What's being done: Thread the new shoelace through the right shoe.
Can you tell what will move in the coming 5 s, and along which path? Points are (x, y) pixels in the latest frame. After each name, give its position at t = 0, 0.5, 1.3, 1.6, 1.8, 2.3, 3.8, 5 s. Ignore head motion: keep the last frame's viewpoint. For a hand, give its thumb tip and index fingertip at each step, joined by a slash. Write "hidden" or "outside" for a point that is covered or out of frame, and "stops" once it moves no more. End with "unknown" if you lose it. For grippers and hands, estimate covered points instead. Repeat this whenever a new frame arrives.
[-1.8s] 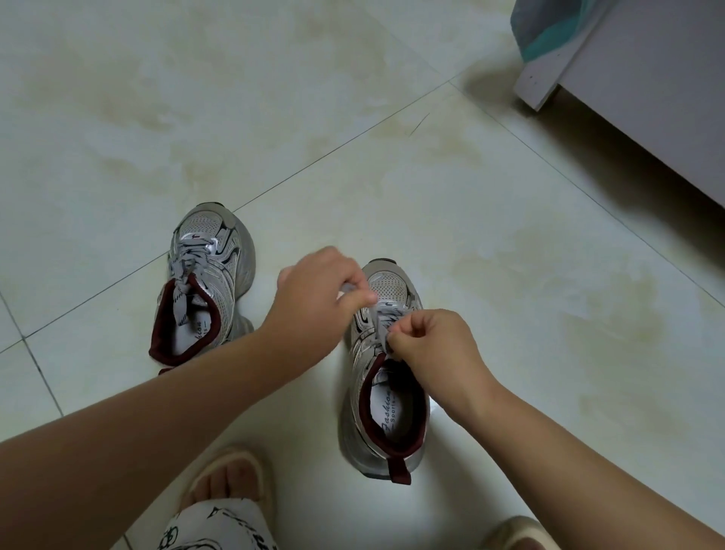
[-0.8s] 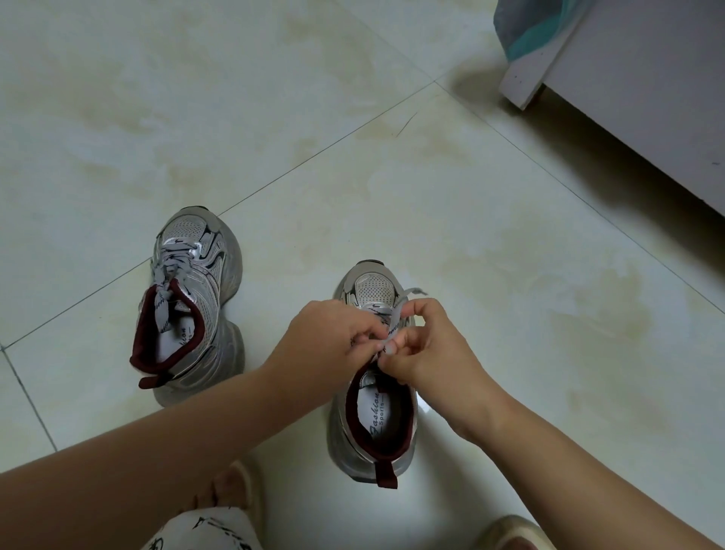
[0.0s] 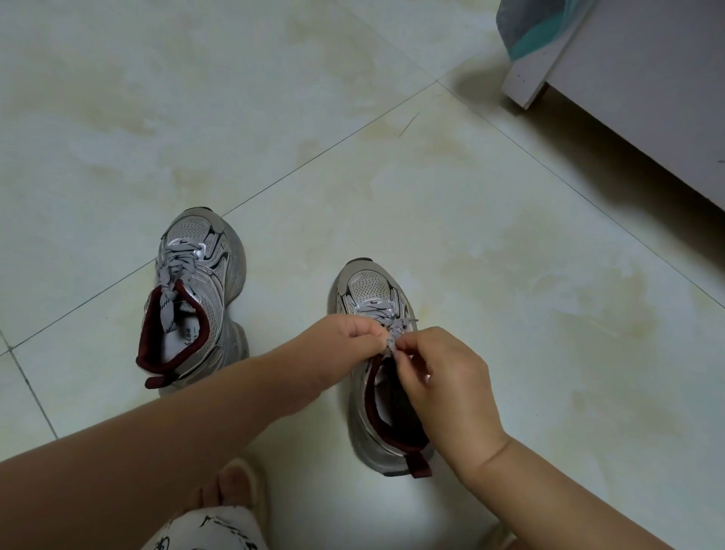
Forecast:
gray shoelace: (389, 332) (383, 333) (392, 346) (394, 350) (395, 343) (395, 337) (391, 334) (386, 341)
left hand: (387, 342)/(396, 356) (375, 332)/(369, 343) (368, 349)/(365, 355) (373, 346)/(368, 358) (370, 340)/(365, 353) (398, 332)/(382, 342) (391, 340)/(389, 326) (380, 344)/(384, 347)
right hand: (395, 355)/(397, 352) (431, 393)/(428, 377) (389, 368)/(419, 386) (423, 382)/(448, 408) (430, 357)/(459, 379) (406, 346)/(399, 334) (394, 338)/(404, 315) (397, 346)/(412, 326)

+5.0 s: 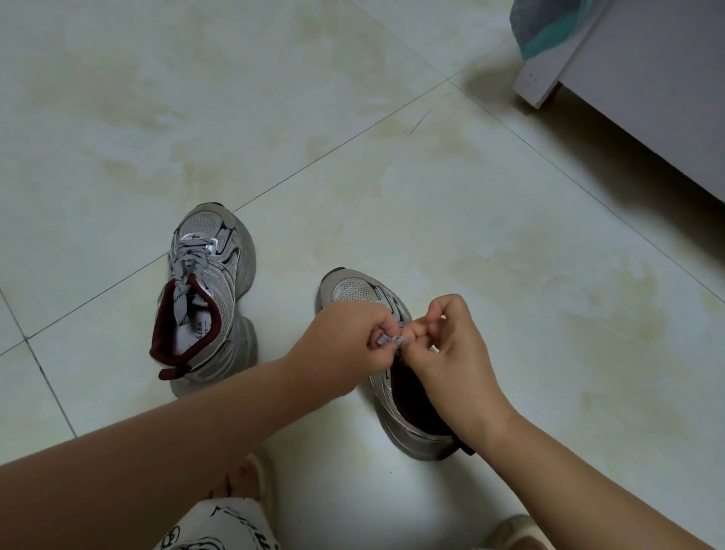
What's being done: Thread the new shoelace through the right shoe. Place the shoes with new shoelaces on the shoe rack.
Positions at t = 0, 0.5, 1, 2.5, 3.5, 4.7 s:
silver sneaker with maroon lining: (389, 369) (387, 365) (386, 364) (390, 358) (399, 357) (364, 271)
silver sneaker with maroon lining: (205, 296) (205, 296) (205, 296) (205, 296) (205, 296) (263, 310)
gray shoelace: (395, 338) (398, 338) (396, 335) (402, 334) (392, 331) (366, 255)
left hand: (390, 340)/(393, 343) (393, 341)/(400, 351) (393, 331)/(385, 347) (393, 316)/(392, 324) (289, 294)/(272, 280) (238, 341)/(224, 368)
right hand: (406, 343)/(422, 323) (398, 342)/(414, 334) (401, 353)/(406, 358) (411, 341)/(432, 359) (444, 369)/(457, 344) (296, 326)/(350, 317)

